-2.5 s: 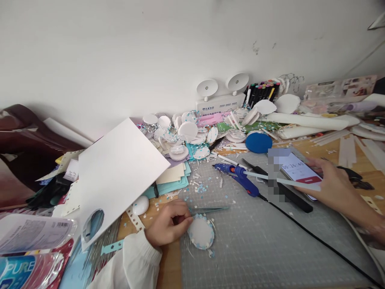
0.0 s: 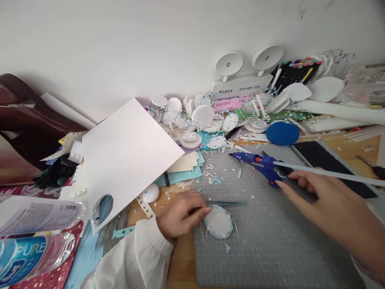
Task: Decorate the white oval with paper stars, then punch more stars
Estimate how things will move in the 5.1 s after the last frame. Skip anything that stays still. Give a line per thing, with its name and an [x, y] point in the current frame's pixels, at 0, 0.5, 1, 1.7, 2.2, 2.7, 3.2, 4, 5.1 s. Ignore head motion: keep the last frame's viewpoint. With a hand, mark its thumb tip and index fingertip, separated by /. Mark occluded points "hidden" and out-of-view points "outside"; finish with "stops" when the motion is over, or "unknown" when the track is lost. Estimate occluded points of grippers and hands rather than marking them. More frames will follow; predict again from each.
teal tweezers: [229, 201] [246, 192] [247, 175] [251, 180] [243, 184] [249, 183] [243, 201] [242, 194] [187, 217]
white oval with wire and paper stars: [218, 222] [213, 224] [217, 222] [212, 218] [215, 216] [218, 221] stops
left hand: [211, 208]/[198, 218] [210, 207]/[194, 217] [209, 207]/[200, 217] [206, 203]/[208, 210] [206, 211]/[206, 208] [204, 202]/[210, 197] [207, 202]/[210, 201] [209, 203]/[212, 205] [191, 191]/[190, 213]
right hand: [279, 186]/[286, 179] [255, 195]/[250, 194] [240, 181]/[242, 180] [239, 180]/[240, 181] [232, 184]/[233, 184] [239, 185]/[241, 186] [235, 204]/[234, 202] [236, 196]/[236, 198] [271, 188]/[287, 183]

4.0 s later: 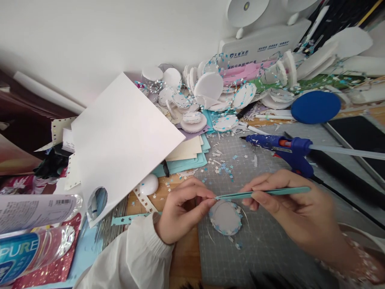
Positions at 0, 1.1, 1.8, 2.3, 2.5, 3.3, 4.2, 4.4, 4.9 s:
teal tweezers: [263, 193] [187, 219] [193, 218] [200, 224] [203, 227] [203, 228] [196, 232] [196, 231] [276, 203]
blue hot glue gun: [286, 149] [286, 149] [311, 137] [290, 174] [286, 178] [283, 183] [293, 155] stops
left hand: [215, 200]/[219, 202] [193, 187]/[192, 212] [203, 191]/[198, 215] [212, 203]/[204, 229] [216, 207]/[207, 232] [218, 208]/[208, 234] [199, 191]/[206, 214] [197, 187]/[191, 209] [203, 190]/[207, 203]
right hand: [253, 192]/[253, 196] [294, 179]/[321, 173] [270, 157]/[293, 148] [271, 181]/[289, 201] [268, 187]/[288, 203] [263, 184]/[270, 179] [269, 237]/[248, 231] [216, 229]/[199, 214] [246, 192]/[240, 195]

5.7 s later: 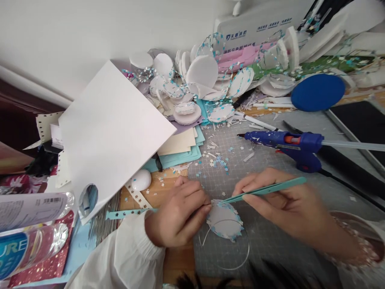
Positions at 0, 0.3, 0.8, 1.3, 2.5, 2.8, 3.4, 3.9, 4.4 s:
teal tweezers: [263, 190] [261, 192] [255, 186] [251, 187] [251, 185] [251, 186] [245, 186] [249, 180] [258, 190]
right hand: [242, 197]/[245, 198] [241, 197]/[245, 198] [240, 193]/[244, 193] [237, 193]/[240, 193] [238, 190]/[241, 190] [236, 192]/[239, 192] [234, 192]/[235, 192] [239, 184]/[239, 184] [243, 196]/[244, 197]

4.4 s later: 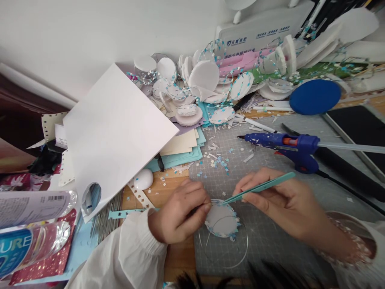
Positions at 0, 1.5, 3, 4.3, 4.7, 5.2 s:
teal tweezers: [257, 189] [250, 183] [261, 172] [245, 195] [245, 197] [262, 178]
right hand: [243, 195]/[244, 195] [239, 189]/[240, 189] [243, 182]/[239, 192] [225, 206]/[235, 211] [225, 205]/[243, 215] [243, 179]/[239, 193]

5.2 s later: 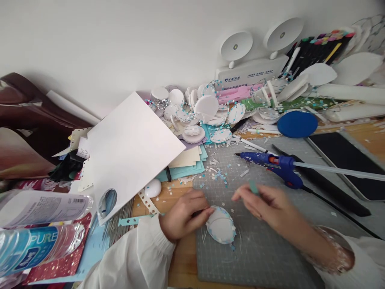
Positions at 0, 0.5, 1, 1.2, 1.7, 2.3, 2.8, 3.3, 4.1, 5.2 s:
teal tweezers: [253, 189] [271, 185] [254, 190] [253, 190] [252, 186] [258, 187] [248, 201] [245, 209] [263, 198] [255, 188]
left hand: [213, 209]/[202, 221] [214, 212]/[205, 222] [209, 204]/[206, 215] [197, 192]/[203, 204] [191, 184]/[203, 190] [200, 185]/[205, 186] [213, 204]/[213, 204] [212, 211]/[206, 211] [197, 206]/[191, 209] [204, 192]/[202, 191]
right hand: [238, 189]/[236, 202] [259, 178]/[247, 188] [240, 186]/[236, 183] [239, 183]/[239, 182] [238, 181]/[241, 184] [241, 183]/[248, 188] [234, 204]/[244, 204] [234, 217]/[243, 216] [248, 198]/[261, 198] [243, 183]/[245, 188]

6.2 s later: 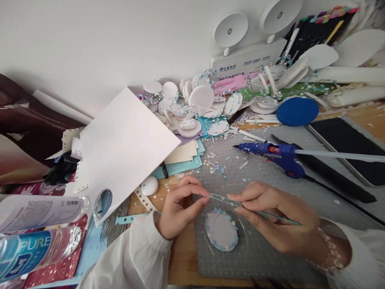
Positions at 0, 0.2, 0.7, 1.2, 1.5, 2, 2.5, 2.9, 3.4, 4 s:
teal tweezers: [256, 210] [258, 209] [255, 206] [254, 205] [255, 204] [230, 215] [206, 226] [182, 218] [180, 218] [188, 225]
blue hot glue gun: [276, 153] [276, 153] [276, 153] [276, 153] [276, 153] [276, 153] [276, 153] [276, 153] [276, 153] [314, 141]
white oval with wire and paper stars: [221, 230] [221, 230] [221, 230] [221, 230] [221, 230] [221, 230] [221, 230] [225, 235] [230, 223] [230, 223]
left hand: [210, 198]/[212, 198] [209, 198]/[211, 199] [211, 199]/[211, 201] [210, 199]/[211, 202] [210, 198]/[211, 202] [198, 193]/[199, 214] [197, 194]/[199, 211] [193, 190]/[187, 210] [196, 192]/[186, 213] [206, 201]/[191, 218]
right hand: [243, 210]/[245, 214] [244, 208]/[249, 211] [240, 206]/[247, 209] [238, 205]/[248, 208] [240, 203]/[251, 208] unknown

